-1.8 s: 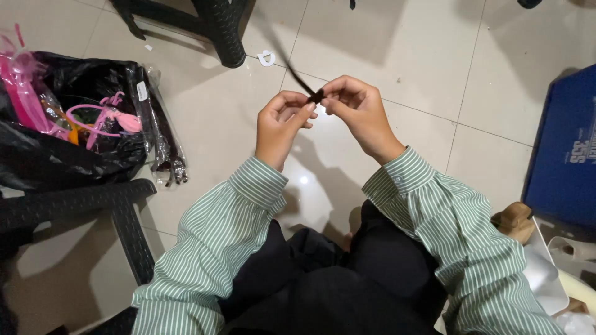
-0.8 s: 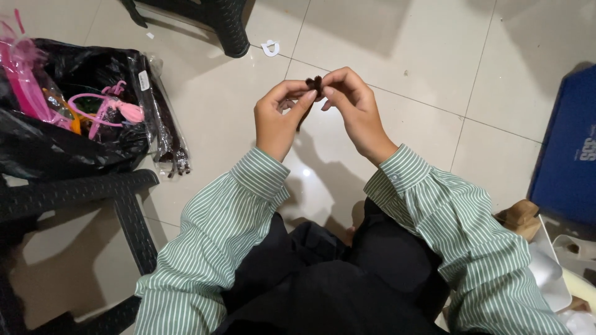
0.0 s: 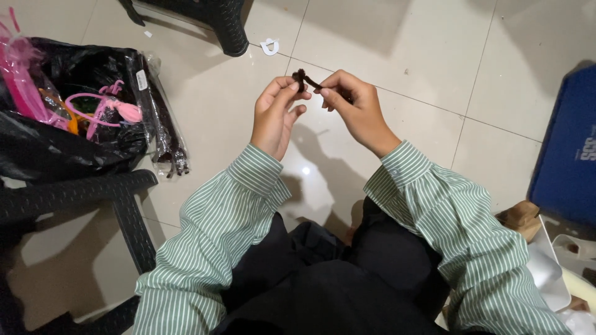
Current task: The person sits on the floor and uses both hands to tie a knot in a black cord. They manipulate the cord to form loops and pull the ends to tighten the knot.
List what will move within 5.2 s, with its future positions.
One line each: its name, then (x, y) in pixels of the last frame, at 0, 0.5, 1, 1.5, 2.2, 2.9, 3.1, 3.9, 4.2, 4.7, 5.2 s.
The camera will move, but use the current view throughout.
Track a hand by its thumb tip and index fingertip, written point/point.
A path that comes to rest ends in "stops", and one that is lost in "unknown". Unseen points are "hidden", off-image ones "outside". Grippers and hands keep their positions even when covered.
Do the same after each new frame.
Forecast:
dark fuzzy pipe cleaner cord: (301, 77) (309, 83) (317, 85) (317, 92) (319, 93) (319, 84) (319, 85) (320, 87) stops
left hand: (296, 86)/(297, 84) (307, 87)/(302, 77) (314, 91)/(309, 82) (314, 88)/(311, 84) (321, 93)/(317, 88) (316, 90)/(320, 83) (314, 90)/(308, 84) (319, 93)/(312, 85) (317, 93)/(317, 92) (319, 92)/(313, 88) (319, 92)/(315, 83)
right hand: (323, 91)/(319, 91) (316, 97)/(312, 88) (323, 89)/(322, 89) (318, 93)/(322, 88) (324, 90)/(323, 92) (326, 90)/(323, 90) (324, 91)/(322, 87) (323, 94)/(323, 85) (331, 84)/(325, 79) (321, 93)/(321, 80) (316, 94)/(316, 84)

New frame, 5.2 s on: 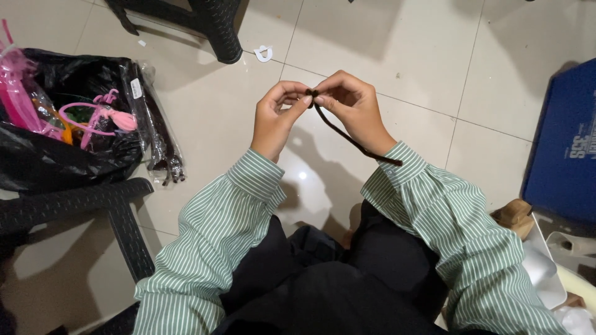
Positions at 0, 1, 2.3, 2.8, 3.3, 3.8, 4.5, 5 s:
right hand: (309, 99)/(309, 89) (320, 95)/(316, 90) (320, 91)/(312, 82) (313, 102)/(314, 92) (316, 95)/(313, 94) (311, 105)/(311, 102) (309, 103)/(316, 108) (305, 105)/(310, 100)

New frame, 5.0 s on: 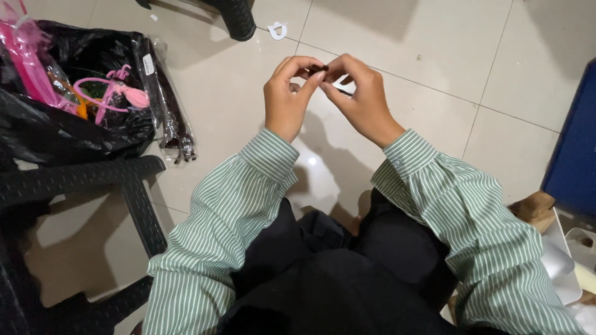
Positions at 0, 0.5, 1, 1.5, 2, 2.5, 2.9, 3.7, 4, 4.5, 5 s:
dark fuzzy pipe cleaner cord: (319, 70) (326, 73) (327, 74) (324, 70) (327, 77) (328, 81) (326, 69) stops
right hand: (321, 83)/(326, 78) (333, 74)/(335, 75) (331, 79)/(333, 82) (325, 76)/(326, 80) (327, 82)/(332, 86) (327, 86)/(332, 90) (328, 76)/(330, 88) (330, 72)/(336, 75) (329, 75)/(336, 78) (327, 77)/(331, 73) (330, 74)/(333, 68)

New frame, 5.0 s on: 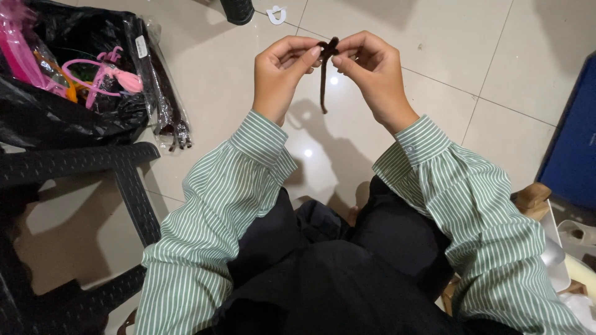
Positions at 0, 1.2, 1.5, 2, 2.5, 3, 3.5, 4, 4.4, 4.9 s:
left hand: (318, 50)/(319, 46) (321, 51)/(319, 48) (323, 55)/(324, 39) (325, 56)/(323, 52) (326, 58)/(327, 51) (317, 55)/(319, 52) (323, 58)/(321, 55) (330, 62)/(326, 51) (333, 63)/(336, 56) (327, 67)/(332, 58)
right hand: (333, 59)/(336, 52) (332, 56)/(334, 55) (334, 56)/(335, 59) (334, 56)/(338, 57) (333, 58)/(337, 59) (329, 59)/(331, 58) (333, 55)/(338, 59) (338, 54)/(341, 58) (342, 58)/(345, 62) (341, 59)/(343, 66)

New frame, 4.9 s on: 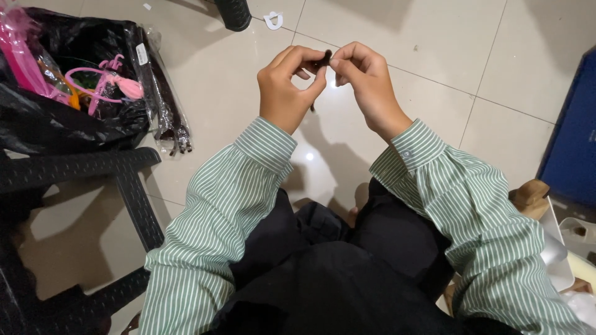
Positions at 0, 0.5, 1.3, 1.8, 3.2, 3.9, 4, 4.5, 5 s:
right hand: (334, 61)/(336, 68) (332, 60)/(333, 65) (318, 73)/(329, 71) (330, 60)/(327, 53) (330, 55)/(336, 62) (329, 57)/(334, 48) (331, 58)/(332, 52) (333, 50)/(333, 43) (330, 55)/(335, 52)

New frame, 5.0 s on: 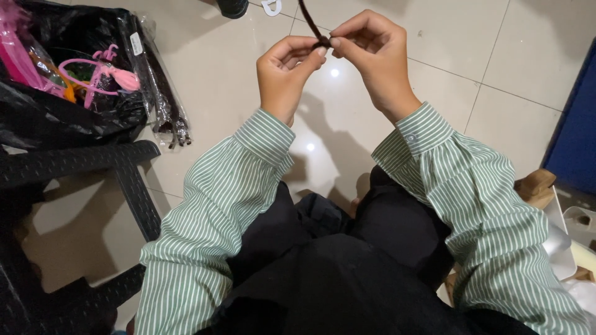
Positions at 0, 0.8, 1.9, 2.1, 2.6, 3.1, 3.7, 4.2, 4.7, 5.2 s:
dark fuzzy pipe cleaner cord: (323, 42) (330, 46) (329, 43) (341, 56) (330, 46) (324, 40) (321, 40) (325, 42) (329, 44) (328, 52)
left hand: (323, 51)/(319, 45) (332, 58)/(326, 45) (332, 58)/(325, 48) (338, 67)/(331, 55) (330, 58)/(321, 47) (322, 48)/(321, 31) (317, 45)/(316, 40) (320, 47)/(320, 42) (322, 50)/(321, 46) (322, 55)/(322, 51)
right hand: (330, 41)/(336, 39) (341, 46)/(336, 48) (328, 45)/(339, 48) (338, 43)/(348, 53) (340, 51)/(327, 42) (326, 49)/(331, 46) (329, 47)/(335, 44) (328, 49)/(334, 45) (333, 48)/(340, 48) (335, 55)/(340, 49)

